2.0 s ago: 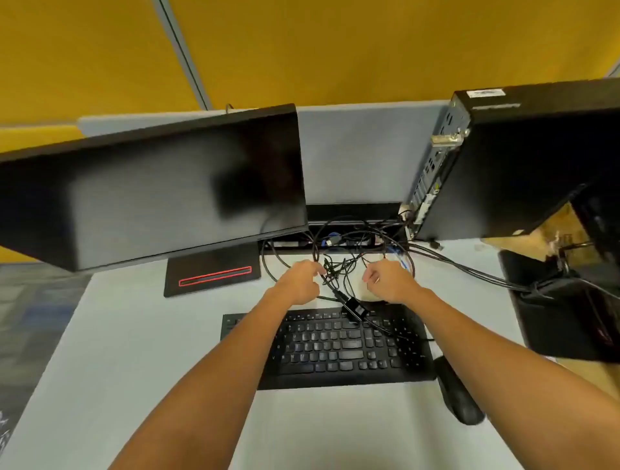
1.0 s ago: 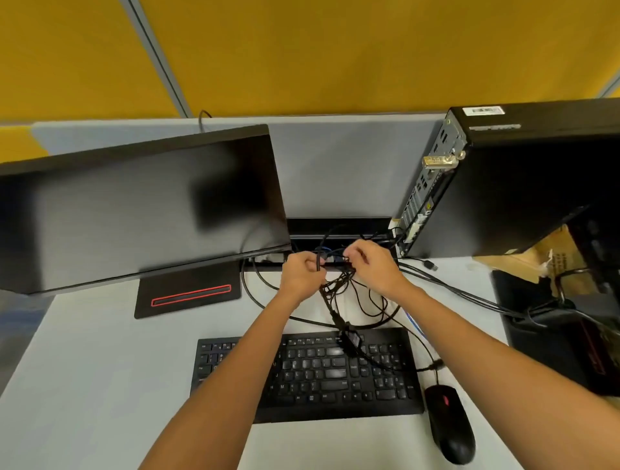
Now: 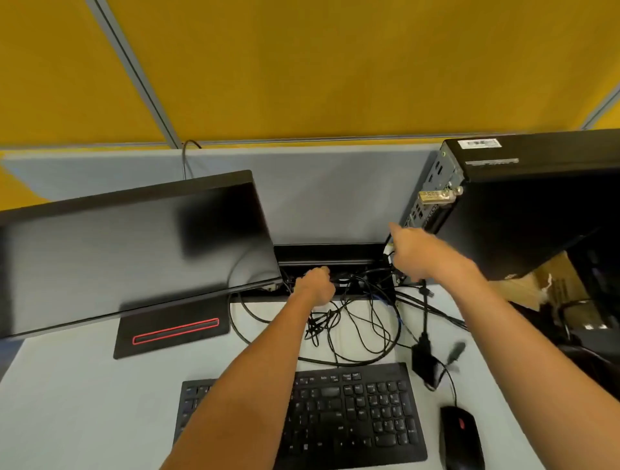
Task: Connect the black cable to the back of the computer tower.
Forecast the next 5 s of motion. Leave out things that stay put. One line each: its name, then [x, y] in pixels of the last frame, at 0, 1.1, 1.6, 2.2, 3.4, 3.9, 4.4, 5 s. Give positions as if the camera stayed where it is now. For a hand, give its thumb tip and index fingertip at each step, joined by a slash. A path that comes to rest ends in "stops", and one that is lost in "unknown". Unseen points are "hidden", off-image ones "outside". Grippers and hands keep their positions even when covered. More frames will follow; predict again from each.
black cable with adapter box: [425, 362] [425, 360] [424, 361] [423, 329] [410, 264] [379, 252] [366, 246] [337, 280]
blue ethernet cable: [322, 282] [322, 282] [305, 287] [313, 280] [391, 325] stops
left hand: [327, 286]/[327, 274] [305, 288]/[304, 264] [289, 308]/[293, 312] [312, 296]/[303, 291] [322, 213]/[318, 214] [364, 258]/[370, 227] [345, 241]/[330, 234] [317, 280]/[313, 274]
right hand: [399, 252]/[396, 247] [372, 256]/[367, 255] [365, 236]/[366, 257] [375, 208]/[371, 223] [388, 240]/[397, 279] [367, 279]/[371, 256] [409, 335]/[411, 331] [409, 246]/[391, 236]

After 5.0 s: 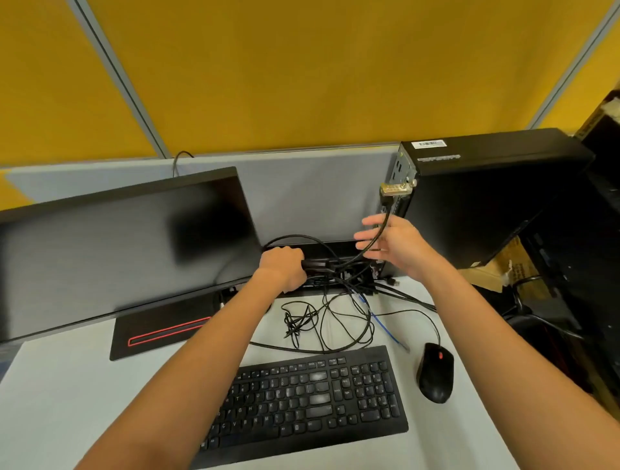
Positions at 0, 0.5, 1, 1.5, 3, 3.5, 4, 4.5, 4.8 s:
black cable with adapter box: [318, 268] [330, 262] [347, 203] [348, 193] [364, 180] [287, 236] [287, 237] [295, 244] [298, 244]
left hand: [300, 269]/[296, 265] [292, 258]/[316, 254] [337, 202]/[345, 193] [337, 199]/[344, 190] [365, 183]/[370, 175] [375, 177]/[380, 167] [378, 177]/[381, 167] [377, 181]/[381, 171] [379, 182]/[382, 173]
right hand: [378, 233]/[362, 225] [368, 208]/[357, 201] [353, 194]/[350, 184] [347, 192]/[358, 187] [395, 132]/[376, 141] [392, 141]/[388, 151] [392, 139]/[386, 152] stops

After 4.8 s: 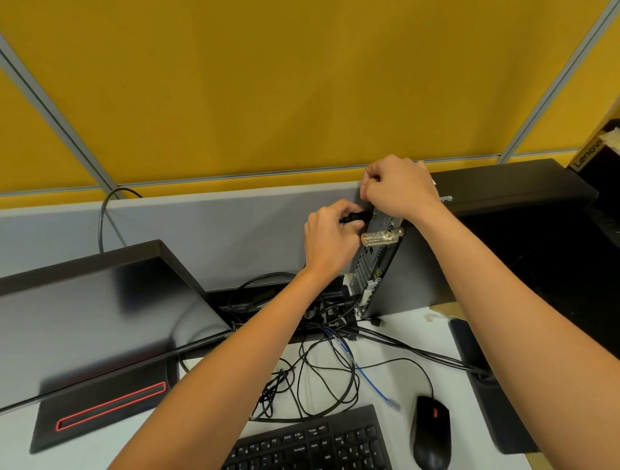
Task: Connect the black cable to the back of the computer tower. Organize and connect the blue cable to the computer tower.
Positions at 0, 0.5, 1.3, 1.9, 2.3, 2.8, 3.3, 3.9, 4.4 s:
black cable with adapter box: [266, 296] [261, 298] [247, 282] [251, 286] [261, 290] [270, 292] stops
blue ethernet cable: [355, 362] [355, 362] [355, 362] [355, 362] [355, 362] [355, 362] [260, 335] [258, 333] [339, 338]
left hand: [359, 222]/[361, 211] [354, 222]/[358, 211] [352, 217]/[343, 214] [365, 215]/[364, 212] [319, 245]/[326, 219] [242, 362]/[241, 350] [249, 341]/[242, 349] [265, 344]/[253, 363] [290, 328]/[294, 326]
right hand: [373, 179]/[364, 191] [371, 180]/[363, 195] [373, 184]/[361, 196] [373, 181]/[361, 195] [372, 180]/[365, 192] [308, 336]/[292, 347] [275, 334]/[269, 326] [336, 328]/[331, 325] [281, 357]/[276, 316]

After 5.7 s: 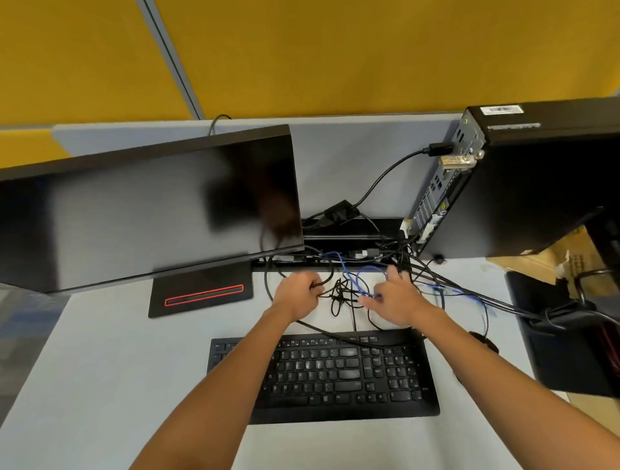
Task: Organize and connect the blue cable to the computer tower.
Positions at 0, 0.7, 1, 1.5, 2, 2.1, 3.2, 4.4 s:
blue ethernet cable: [358, 283] [383, 305] [393, 314] stops
long thick black cable: [334, 336] [334, 336] [334, 336] [353, 329] [353, 334] [353, 325] [353, 248] [412, 203]
left hand: [317, 285]/[318, 290] [312, 287]/[296, 280] [302, 276]/[309, 276] [311, 280]/[312, 286] [312, 332]/[300, 328] [318, 307]/[307, 312] [282, 306]/[284, 276] [314, 269]/[297, 285]
right hand: [360, 299]/[378, 306] [381, 284]/[384, 272] [397, 274]/[392, 244] [402, 279]/[404, 270] [397, 249]/[397, 250] [394, 291]/[392, 273] [431, 238]/[439, 255] [507, 270]/[498, 282]

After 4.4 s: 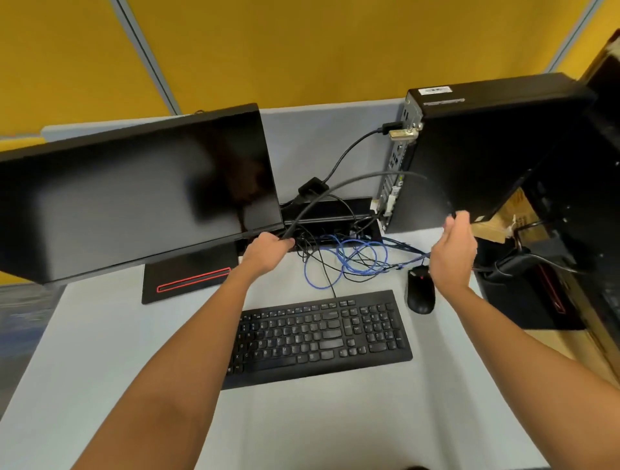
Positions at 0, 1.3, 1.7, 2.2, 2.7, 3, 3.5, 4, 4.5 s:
blue ethernet cable: [353, 260] [353, 260] [353, 260] [353, 260] [353, 260] [368, 253] [355, 262] stops
long thick black cable: [373, 175] [315, 245] [310, 242] [327, 229] [333, 259] [306, 249] [294, 212] [337, 266] [360, 281]
left hand: [293, 239]/[278, 253] [324, 227]/[313, 256] [302, 215]/[309, 228] [335, 231]/[336, 229] [309, 278]/[319, 262] [291, 269]/[293, 261] [290, 226]/[289, 228] [333, 286]/[320, 277] [325, 248]/[313, 270]
right hand: [451, 220]/[445, 232] [330, 231]/[336, 235] [332, 242]/[328, 249] [306, 246]/[294, 243] [310, 261]/[312, 266] [350, 292]/[353, 278] [356, 263]/[350, 238] [357, 261]/[350, 262] [377, 250]/[367, 251]

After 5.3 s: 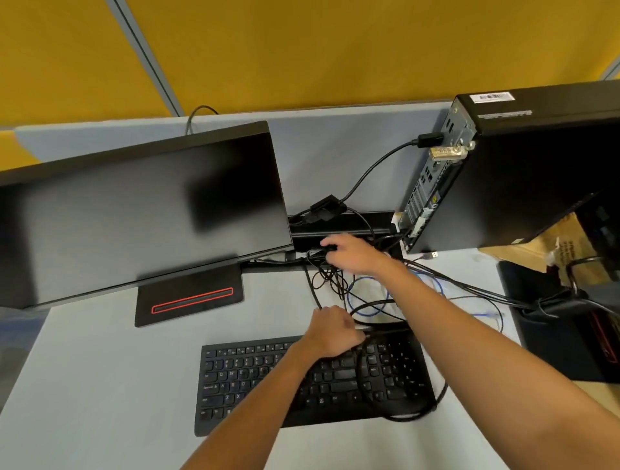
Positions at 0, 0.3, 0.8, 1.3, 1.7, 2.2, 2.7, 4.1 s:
long thick black cable: [373, 334] [365, 335] [365, 335] [365, 335] [365, 335] [375, 277] [373, 273] [347, 213]
left hand: [359, 336]/[349, 346] [283, 266]/[290, 262] unknown
right hand: [328, 262]/[318, 244] [341, 303]/[351, 296] [351, 245]/[348, 235] [358, 247]/[351, 241] [358, 250]/[346, 248] [383, 286]/[396, 299] [390, 283]/[403, 290] [383, 293]/[373, 264]

